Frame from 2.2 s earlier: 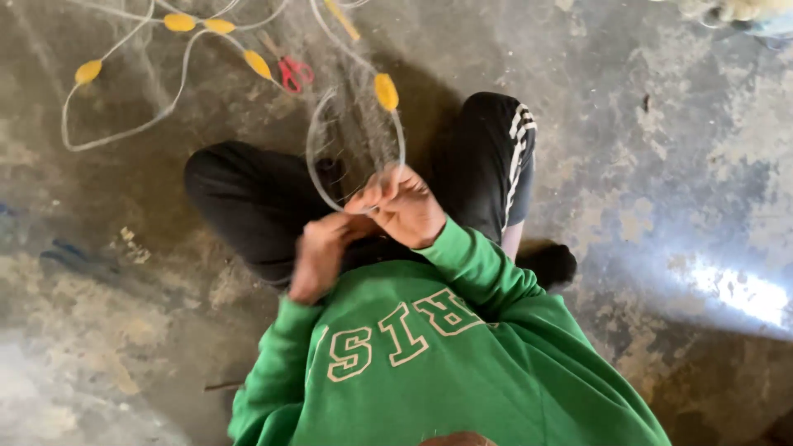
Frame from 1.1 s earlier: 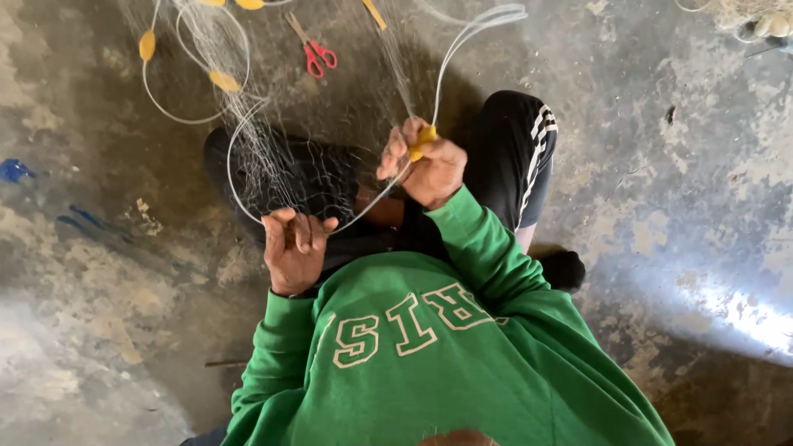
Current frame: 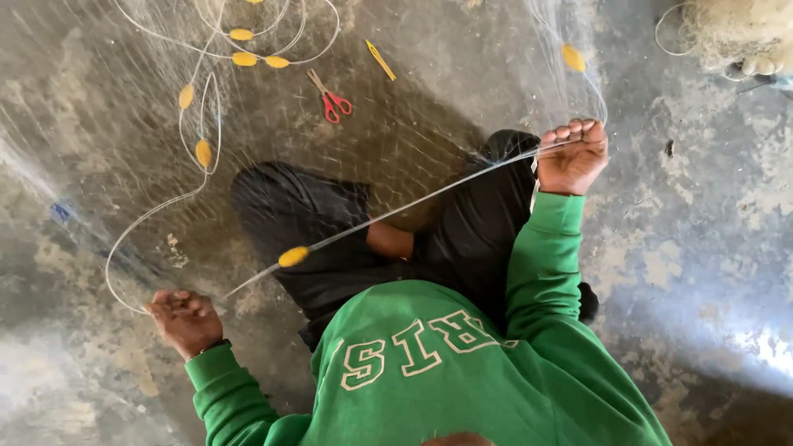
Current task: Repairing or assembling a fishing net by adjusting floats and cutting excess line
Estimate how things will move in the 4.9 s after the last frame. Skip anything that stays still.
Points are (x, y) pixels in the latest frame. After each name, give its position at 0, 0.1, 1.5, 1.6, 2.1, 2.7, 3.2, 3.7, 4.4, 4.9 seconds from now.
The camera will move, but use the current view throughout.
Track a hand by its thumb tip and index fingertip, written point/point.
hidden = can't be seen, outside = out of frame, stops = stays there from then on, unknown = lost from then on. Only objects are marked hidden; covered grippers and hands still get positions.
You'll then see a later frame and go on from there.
fishing net with white line and yellow floats: (316, 155) (319, 156) (304, 153) (297, 158) (263, 168) (292, 146) (303, 156) (397, 144) (338, 164) (315, 167)
left hand: (149, 305)/(164, 295) (153, 303)/(167, 295) (227, 263)/(241, 254) (199, 270)/(212, 262) (257, 265)/(277, 263) (177, 282)/(196, 273) (122, 306)/(140, 296) (320, 239)/(338, 234) (256, 248)/(272, 240) (200, 287)/(209, 277)
right hand: (597, 125)/(586, 129) (598, 129)/(586, 133) (484, 122)/(478, 129) (506, 117)/(498, 123) (379, 187)/(374, 195) (467, 103)/(462, 110) (515, 129)/(508, 129) (464, 172)/(453, 171) (485, 160)/(489, 151) (491, 155)/(497, 152)

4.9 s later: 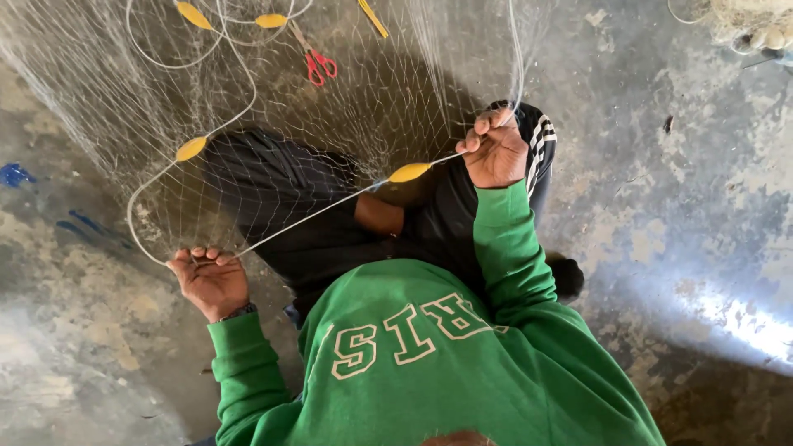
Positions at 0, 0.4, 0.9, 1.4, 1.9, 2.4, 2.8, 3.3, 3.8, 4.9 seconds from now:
fishing net with white line and yellow floats: (297, 136) (302, 140) (305, 132) (308, 114) (357, 115) (362, 127) (362, 127) (381, 119) (308, 116) (317, 112)
left hand: (174, 264)/(184, 254) (184, 258)/(197, 253) (153, 264)/(168, 261) (78, 278)/(75, 280) (365, 192)/(376, 182) (232, 197)/(256, 189) (225, 202)/(250, 195) (214, 203)/(240, 195) (106, 238)/(134, 229) (312, 206)/(311, 193)
right hand: (490, 128)/(496, 125) (477, 141)/(481, 132) (479, 145)/(479, 142) (507, 144)/(511, 141) (391, 191)/(394, 191) (520, 130)/(506, 129) (520, 130)/(507, 125) (561, 127)/(553, 118) (519, 129)/(496, 132) (397, 162)/(385, 166)

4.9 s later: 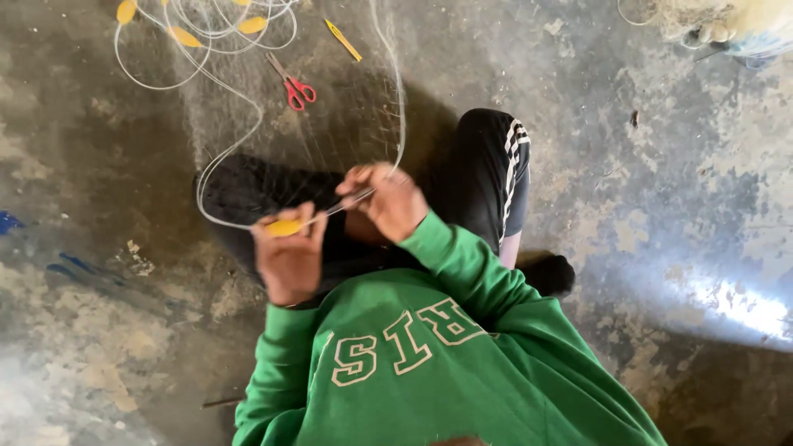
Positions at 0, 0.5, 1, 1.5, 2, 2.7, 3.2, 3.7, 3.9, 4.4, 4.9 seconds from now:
fishing net with white line and yellow floats: (291, 136) (268, 139) (346, 106) (323, 124) (331, 133) (336, 128) (339, 142) (304, 147) (298, 146) (296, 134) (344, 122)
left hand: (296, 226)/(293, 214) (76, 300)/(104, 282) (265, 246)/(264, 230) (319, 188)/(340, 187) (292, 195)/(285, 191) (347, 180)/(344, 179) (281, 217)/(291, 213) (92, 275)/(115, 274) (84, 278)/(107, 277) (96, 272)/(122, 265) (338, 207)/(355, 191)
right hand: (371, 176)/(360, 181) (469, 117)/(467, 113) (402, 157)/(405, 152) (393, 157)/(366, 171) (422, 147)/(407, 135) (402, 181)/(399, 168) (447, 152)/(444, 147) (511, 129)/(519, 121) (506, 134)/(514, 127) (501, 140)/(504, 136) (369, 209)/(375, 209)

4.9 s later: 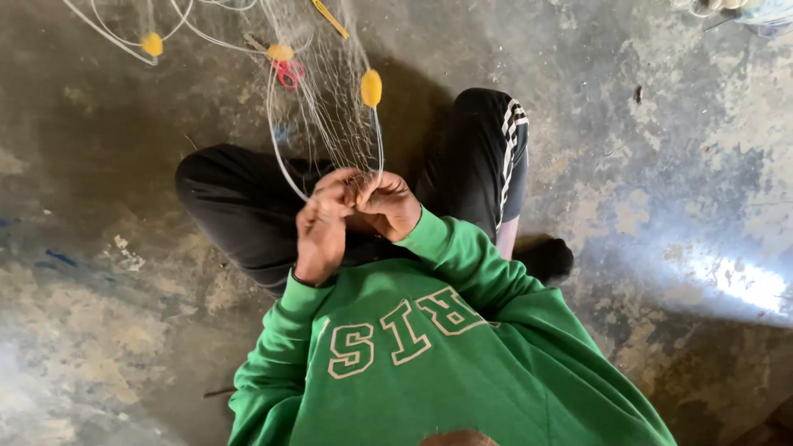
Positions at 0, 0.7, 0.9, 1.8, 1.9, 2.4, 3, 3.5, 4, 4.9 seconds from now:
fishing net with white line and yellow floats: (328, 111) (311, 130) (292, 132) (332, 114) (332, 114) (335, 113) (301, 127) (293, 139) (307, 134) (327, 120)
left hand: (325, 203)/(343, 184) (237, 217)/(252, 211) (171, 233)/(186, 215) (283, 191)/(296, 194) (278, 191)/(290, 192) (266, 194)/(275, 192) (222, 217)/(230, 211) (233, 248)/(241, 250) (246, 243)/(253, 244) (144, 252)/(157, 236)
right hand: (359, 202)/(365, 202) (416, 160)/(405, 139) (404, 170)/(399, 156) (380, 195)/(383, 154) (382, 194)/(386, 156) (384, 194)/(394, 167) (393, 187)/(404, 177) (370, 164)/(356, 175) (415, 137)/(395, 156) (412, 144)/(406, 145)

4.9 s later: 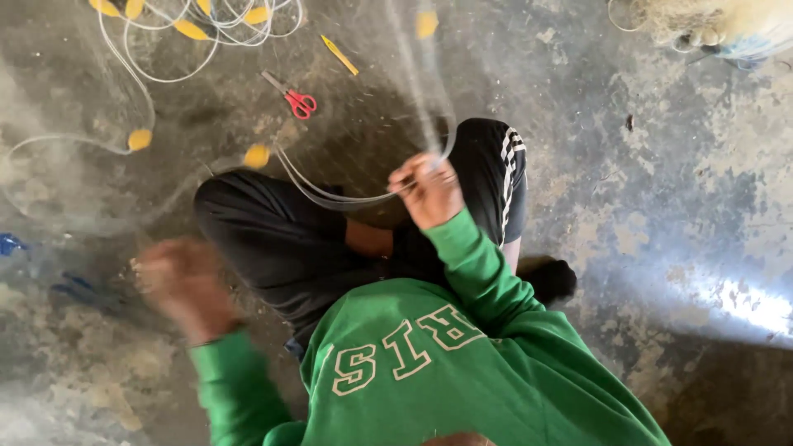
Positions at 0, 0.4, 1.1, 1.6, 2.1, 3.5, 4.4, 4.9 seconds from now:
fishing net with white line and yellow floats: (341, 142) (336, 129) (304, 152) (300, 147) (359, 137) (326, 140) (252, 159) (307, 119)
left hand: (162, 265)/(175, 250) (325, 215)/(341, 193) (207, 246)/(220, 236) (190, 254)/(228, 227) (354, 196)/(365, 191) (333, 216)/(349, 204) (160, 293)/(172, 281) (320, 216)/(334, 199)
right hand: (420, 165)/(415, 167) (357, 212)/(353, 209) (459, 150)/(433, 145) (435, 161)/(416, 153) (404, 201)/(396, 180) (388, 210)/(381, 208) (419, 108)/(391, 112) (351, 175)/(336, 169)

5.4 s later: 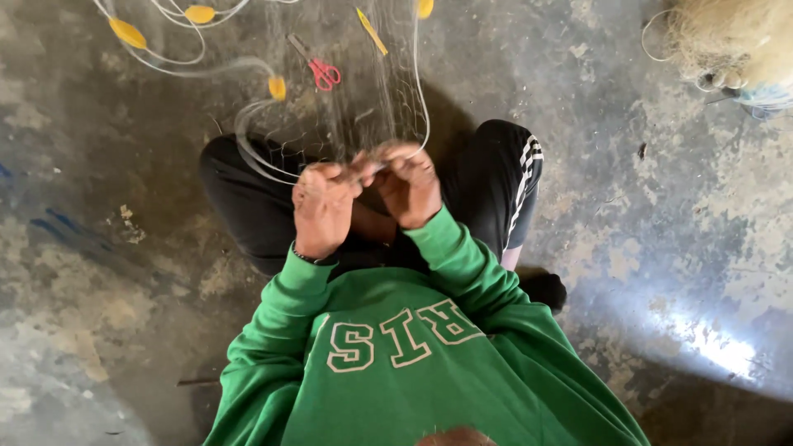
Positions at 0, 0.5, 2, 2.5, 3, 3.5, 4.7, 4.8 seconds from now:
fishing net with white line and yellow floats: (341, 105) (290, 132) (328, 123) (321, 109) (334, 88) (326, 99) (369, 110) (388, 110)
left hand: (312, 180)/(339, 167) (181, 223)/(202, 212) (297, 182)/(304, 170) (296, 184)/(310, 178) (296, 163)/(308, 157) (283, 176)/(296, 156) (114, 230)/(116, 212) (199, 230)/(219, 194)
right hand: (395, 159)/(387, 155) (441, 131)/(440, 117) (374, 193)/(380, 154) (355, 235)/(355, 232) (424, 246)/(410, 251) (435, 278)/(412, 302) (473, 108)/(464, 110) (447, 129)/(438, 128)

